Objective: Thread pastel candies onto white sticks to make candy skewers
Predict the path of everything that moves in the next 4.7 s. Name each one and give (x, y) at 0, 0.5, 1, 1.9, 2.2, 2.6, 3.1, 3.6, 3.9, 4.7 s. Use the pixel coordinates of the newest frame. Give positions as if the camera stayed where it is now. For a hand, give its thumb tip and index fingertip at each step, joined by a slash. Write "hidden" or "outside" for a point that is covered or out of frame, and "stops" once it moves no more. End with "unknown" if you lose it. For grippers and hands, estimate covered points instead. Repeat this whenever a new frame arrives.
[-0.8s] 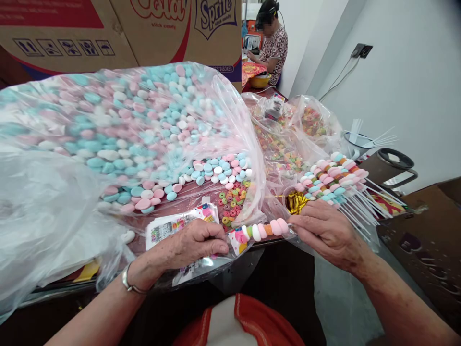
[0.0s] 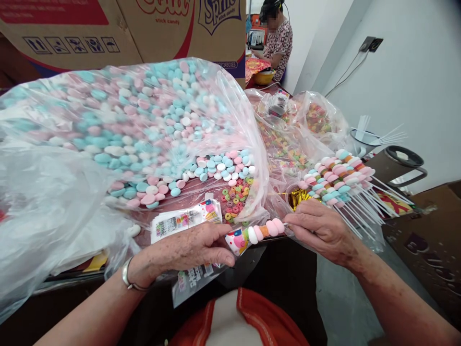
pink and white candy skewer: (259, 233) (261, 248) (263, 266) (258, 250) (252, 253) (256, 244) (252, 247) (251, 247) (249, 258) (245, 244)
printed clear candy wrapper: (205, 267) (211, 293) (213, 307) (243, 257) (242, 258) (239, 253) (233, 254) (214, 279) (210, 301) (219, 255)
left hand: (238, 258)/(232, 254) (248, 286)/(234, 274) (256, 327)/(244, 297) (264, 275)/(250, 260) (258, 275)/(250, 258) (252, 269)/(243, 253) (248, 272)/(236, 259) (254, 278)/(252, 246) (258, 287)/(257, 255) (234, 279)/(227, 260)
right hand: (291, 224)/(283, 228) (295, 231)/(289, 236) (286, 239)/(288, 246) (287, 239)/(286, 250) (277, 245)/(283, 259) (284, 235)/(286, 248) (282, 240)/(285, 249) (279, 236)/(282, 251) (268, 248)/(270, 260) (274, 237)/(274, 246)

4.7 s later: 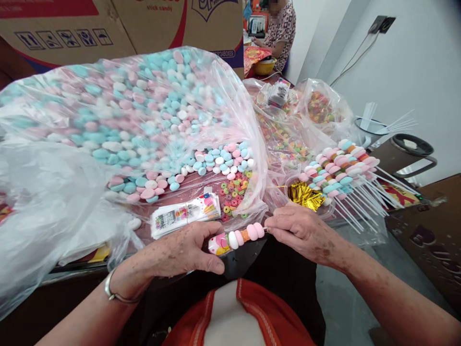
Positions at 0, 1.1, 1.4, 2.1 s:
printed clear candy wrapper: (216, 246) (225, 248) (227, 239) (240, 239)
left hand: (230, 269)/(224, 251) (227, 257)/(227, 244) (231, 249)/(230, 236) (257, 249)/(250, 250)
right hand: (270, 229)/(271, 238) (269, 237)/(276, 248) (263, 233)/(268, 244) (250, 233)/(256, 241)

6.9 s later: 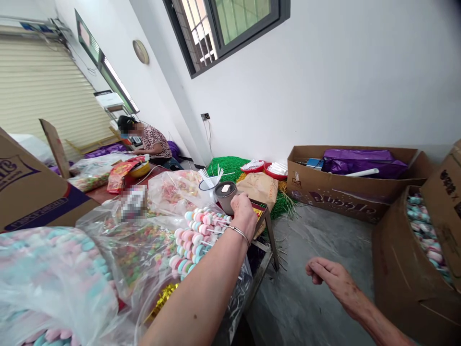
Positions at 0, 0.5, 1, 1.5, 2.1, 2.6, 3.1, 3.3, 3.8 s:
dark lidded mug with handle: hidden (228, 190) (275, 245) outside outside outside outside outside outside
right hand: (309, 261)/(309, 276) (313, 277)/(317, 293) (346, 258)/(341, 258) (288, 310)/(293, 318) (279, 321)/(287, 336) (262, 325)/(261, 319) (269, 336)/(259, 327) (276, 335)/(267, 329) (276, 335)/(272, 330)

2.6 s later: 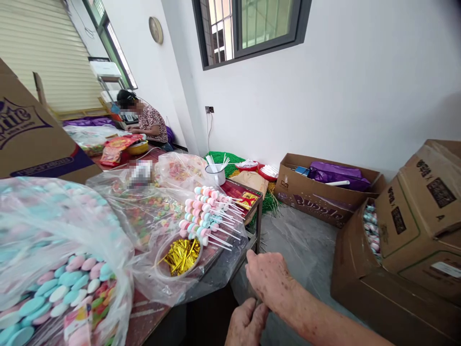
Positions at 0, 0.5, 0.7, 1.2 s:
dark lidded mug with handle: (256, 288) (253, 297) (259, 294) (259, 292)
right hand: (253, 267)/(252, 264) (258, 271)/(251, 268) (264, 268)/(257, 267) (264, 269)/(261, 267)

